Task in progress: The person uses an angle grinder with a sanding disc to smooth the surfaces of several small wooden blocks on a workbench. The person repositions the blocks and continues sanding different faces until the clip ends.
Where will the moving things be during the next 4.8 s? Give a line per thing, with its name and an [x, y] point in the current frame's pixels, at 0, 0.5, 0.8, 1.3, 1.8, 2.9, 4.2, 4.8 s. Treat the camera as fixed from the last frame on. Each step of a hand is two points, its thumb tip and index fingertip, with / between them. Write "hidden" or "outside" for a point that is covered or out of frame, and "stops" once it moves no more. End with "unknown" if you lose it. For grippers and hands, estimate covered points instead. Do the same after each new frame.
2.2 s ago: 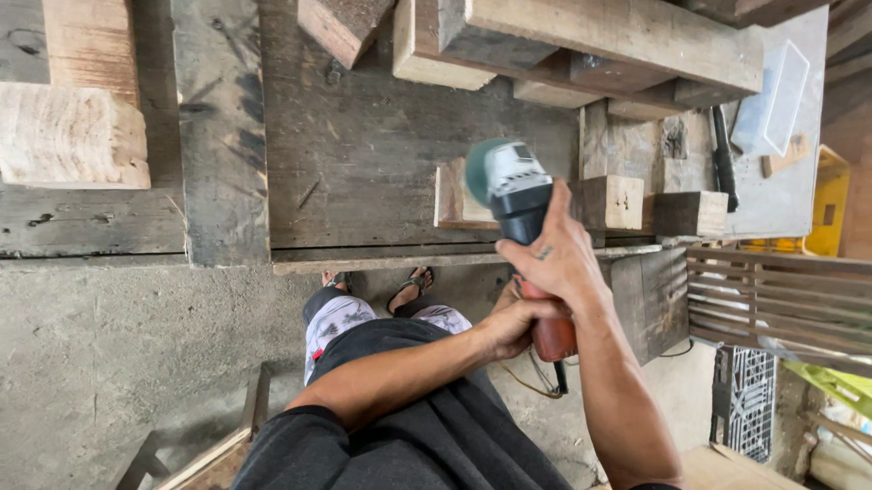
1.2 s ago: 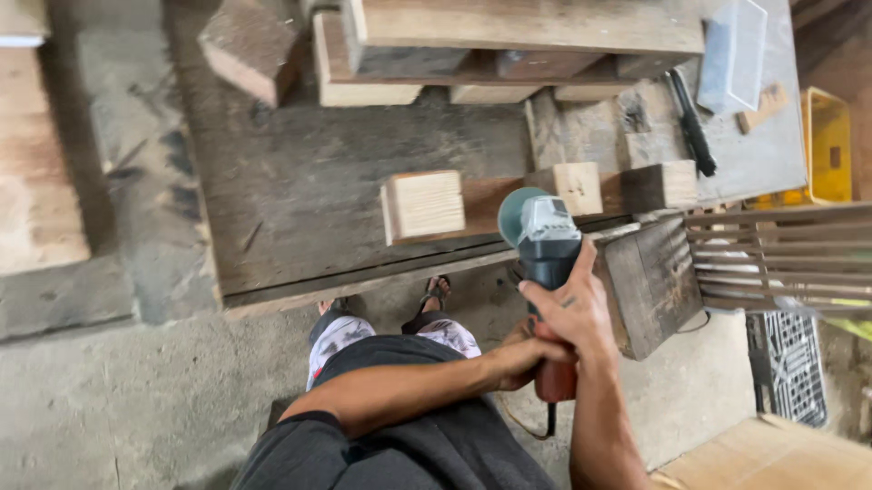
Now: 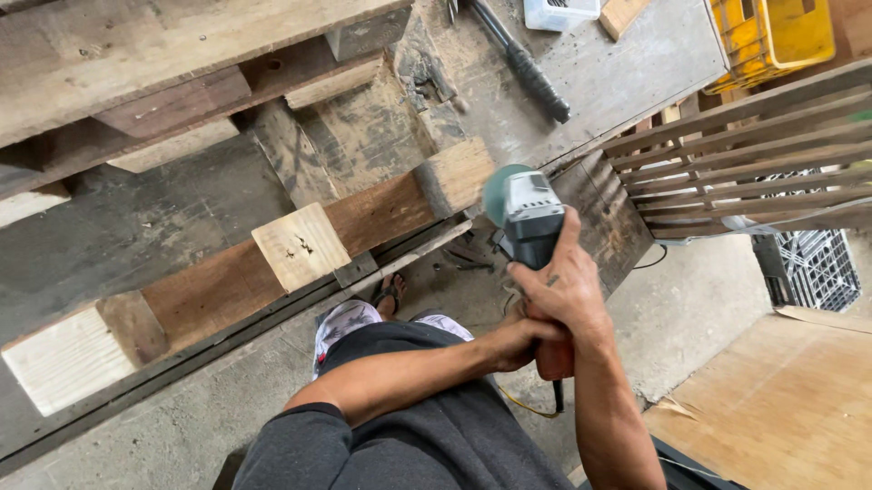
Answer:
orange and black angle grinder: [540, 259] [548, 246] [555, 250] [510, 222] [515, 222] [516, 232] [529, 195] [524, 182]
left hand: [564, 331]/[574, 295] [566, 329]/[578, 295] [572, 336]/[582, 301] [551, 293]/[560, 254] [556, 294]/[565, 254] [556, 306]/[562, 266] [564, 264]/[568, 234] [561, 252]/[567, 231]
right hand: [516, 264]/[577, 204] [520, 257]/[580, 194] [528, 260]/[591, 198] [498, 234]/[543, 156] [498, 235]/[542, 155] [500, 247]/[542, 167] [506, 202]/[569, 136] [501, 190]/[561, 127]

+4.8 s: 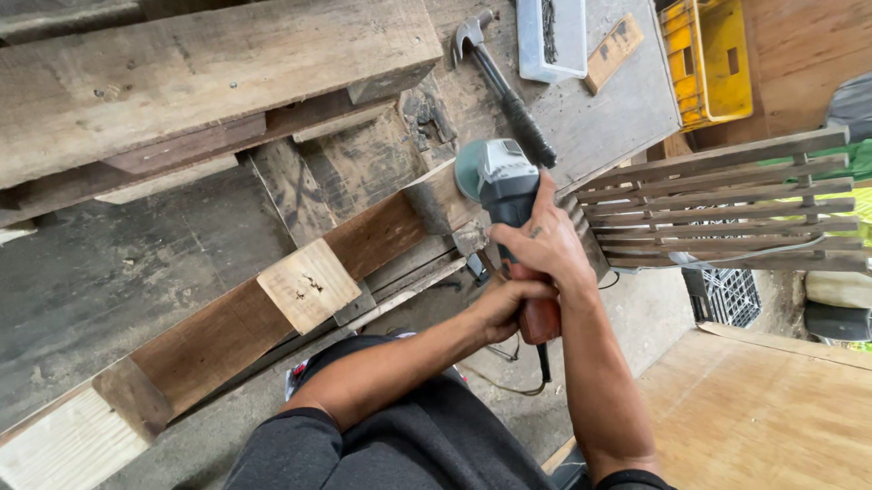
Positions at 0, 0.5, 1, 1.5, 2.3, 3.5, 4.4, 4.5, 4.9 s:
orange and black angle grinder: [518, 226] [513, 234] [508, 240] [511, 238] [500, 236] [509, 240] [517, 231] [505, 252] [497, 259]
left hand: [550, 294]/[554, 273] [545, 304]/[547, 280] [542, 312]/[543, 289] [545, 308]/[550, 283] [536, 305]/[539, 267] [540, 311]/[543, 281] [542, 303]/[544, 270] [540, 320]/[547, 281] [534, 325]/[541, 288]
right hand: [499, 234]/[554, 178] [496, 248]/[545, 189] [485, 253]/[539, 192] [496, 248]/[547, 194] [487, 248]/[536, 182] [488, 254]/[536, 186] [497, 248]/[549, 179] [494, 262]/[541, 191] [483, 267]/[533, 201]

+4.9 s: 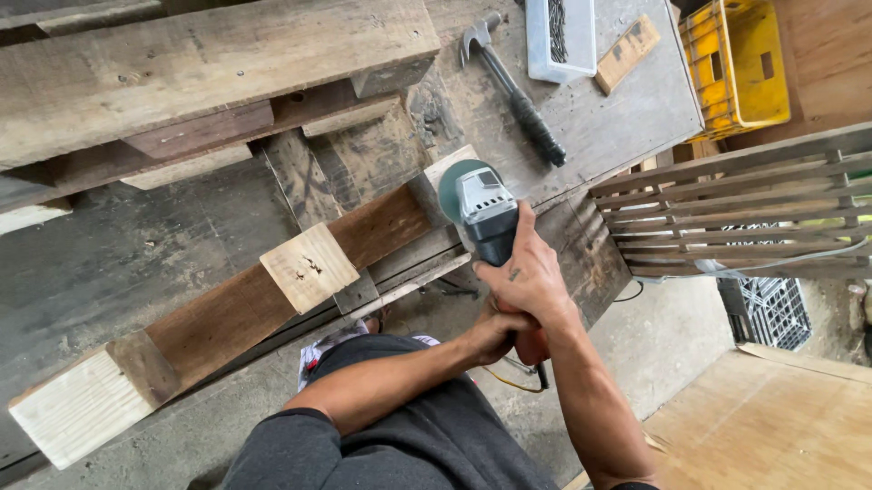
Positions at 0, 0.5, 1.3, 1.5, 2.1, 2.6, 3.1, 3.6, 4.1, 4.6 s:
orange and black angle grinder: [501, 253] [518, 258] [516, 269] [507, 266] [477, 313] [473, 346] [463, 378] [463, 389] [487, 385] [489, 374]
wooden plank with three attached blocks: [309, 269] [309, 269] [309, 269] [309, 269] [309, 269] [297, 275] [283, 257] [289, 217] [271, 315] [180, 355]
left hand: [538, 321]/[547, 284] [545, 330]/[553, 292] [527, 343]/[501, 299] [520, 343]/[486, 297] [222, 424]/[177, 414] [165, 395]/[81, 325] [88, 357]/[62, 298] [286, 273]/[254, 236] [235, 350]/[217, 343] [156, 396]/[136, 385]
right hand: [485, 260]/[537, 194] [501, 267]/[549, 210] [499, 281]/[530, 238] [496, 282]/[521, 233] [467, 317]/[493, 268] [467, 351]/[484, 311] [456, 381]/[482, 344] [455, 390]/[484, 356] [479, 384]/[510, 354] [478, 374]/[513, 339]

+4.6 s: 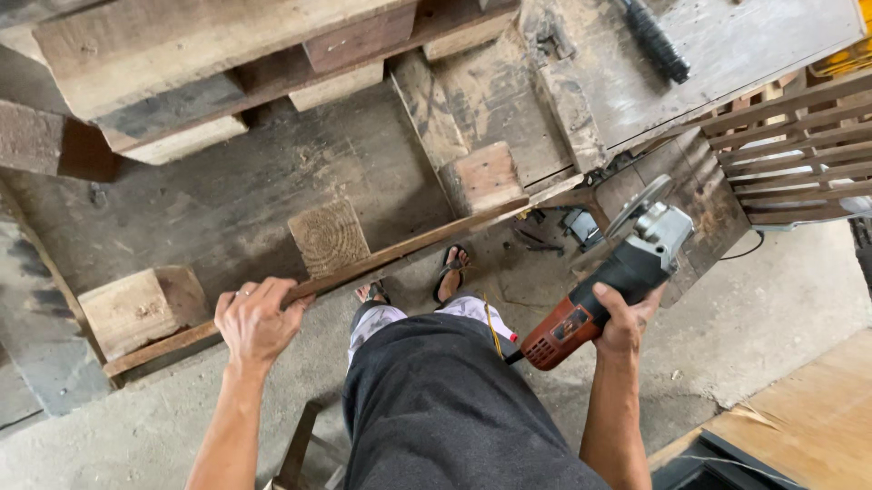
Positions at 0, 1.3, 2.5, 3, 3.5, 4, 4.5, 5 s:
orange and black angle grinder: [609, 286] [561, 248] [554, 256] [564, 240] [561, 182] [537, 166] [535, 135] [499, 138]
left hand: [306, 295]/[291, 284] [592, 329]/[597, 293] [587, 340]/[588, 295] [594, 316]/[593, 280] [620, 241]/[607, 210] [623, 181]/[591, 152] [621, 147]/[590, 127] [585, 103]/[540, 96]
right hand: [599, 285]/[636, 253] [538, 259]/[603, 199] [526, 269]/[586, 206] [537, 252]/[600, 192] [545, 208]/[574, 128] [540, 186]/[525, 104] [539, 165]/[515, 89] [519, 154]/[463, 92]

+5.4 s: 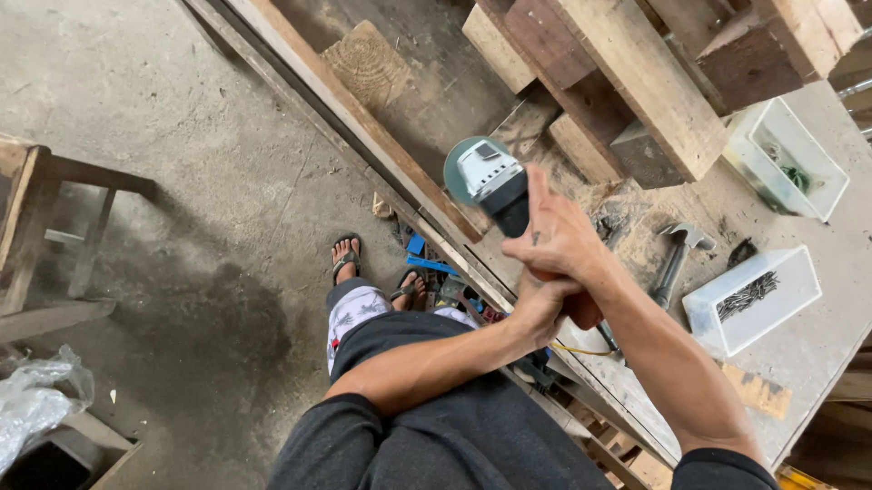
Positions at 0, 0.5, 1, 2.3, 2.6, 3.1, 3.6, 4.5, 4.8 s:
orange and black angle grinder: [519, 220] [517, 219] [530, 217] [539, 225] [537, 229] [545, 240] [542, 272] [540, 261] [563, 245]
left hand: [586, 278]/[568, 244] [588, 281]/[564, 238] [595, 279]/[580, 240] [589, 301]/[581, 262] [585, 303]/[567, 249] [588, 319]/[586, 277] [584, 341]/[584, 300] [587, 347]/[584, 303] [597, 326]/[587, 288]
right hand: [509, 240]/[532, 162] [511, 244]/[528, 168] [522, 235]/[550, 158] [523, 250]/[556, 181] [525, 252]/[554, 183] [529, 262]/[567, 197] [529, 288]/[574, 223] [525, 286]/[565, 219] [540, 265]/[590, 205]

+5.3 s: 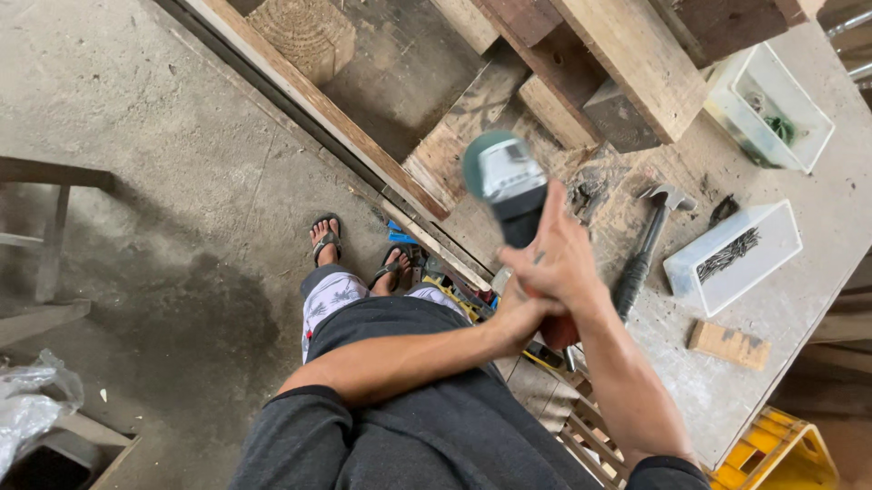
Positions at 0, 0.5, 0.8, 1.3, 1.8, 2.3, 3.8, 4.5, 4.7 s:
orange and black angle grinder: [525, 229] [504, 229] [497, 198] [449, 117] [421, 106] [403, 98] [387, 81] [410, 101] [412, 98]
left hand: [569, 311]/[563, 256] [556, 302]/[542, 237] [553, 263]/[544, 216] [498, 193]/[494, 157] [459, 189]/[461, 160] [447, 177]/[455, 149] [458, 155]/[457, 124] [474, 166]/[463, 129] [475, 164]/[469, 125]
right hand: [505, 252]/[556, 176] [496, 245]/[536, 172] [483, 212]/[523, 135] [422, 125]/[477, 41] [378, 114]/[441, 36] [379, 107]/[443, 25] [363, 99]/outside [388, 113]/[424, 24] [388, 113]/[424, 25]

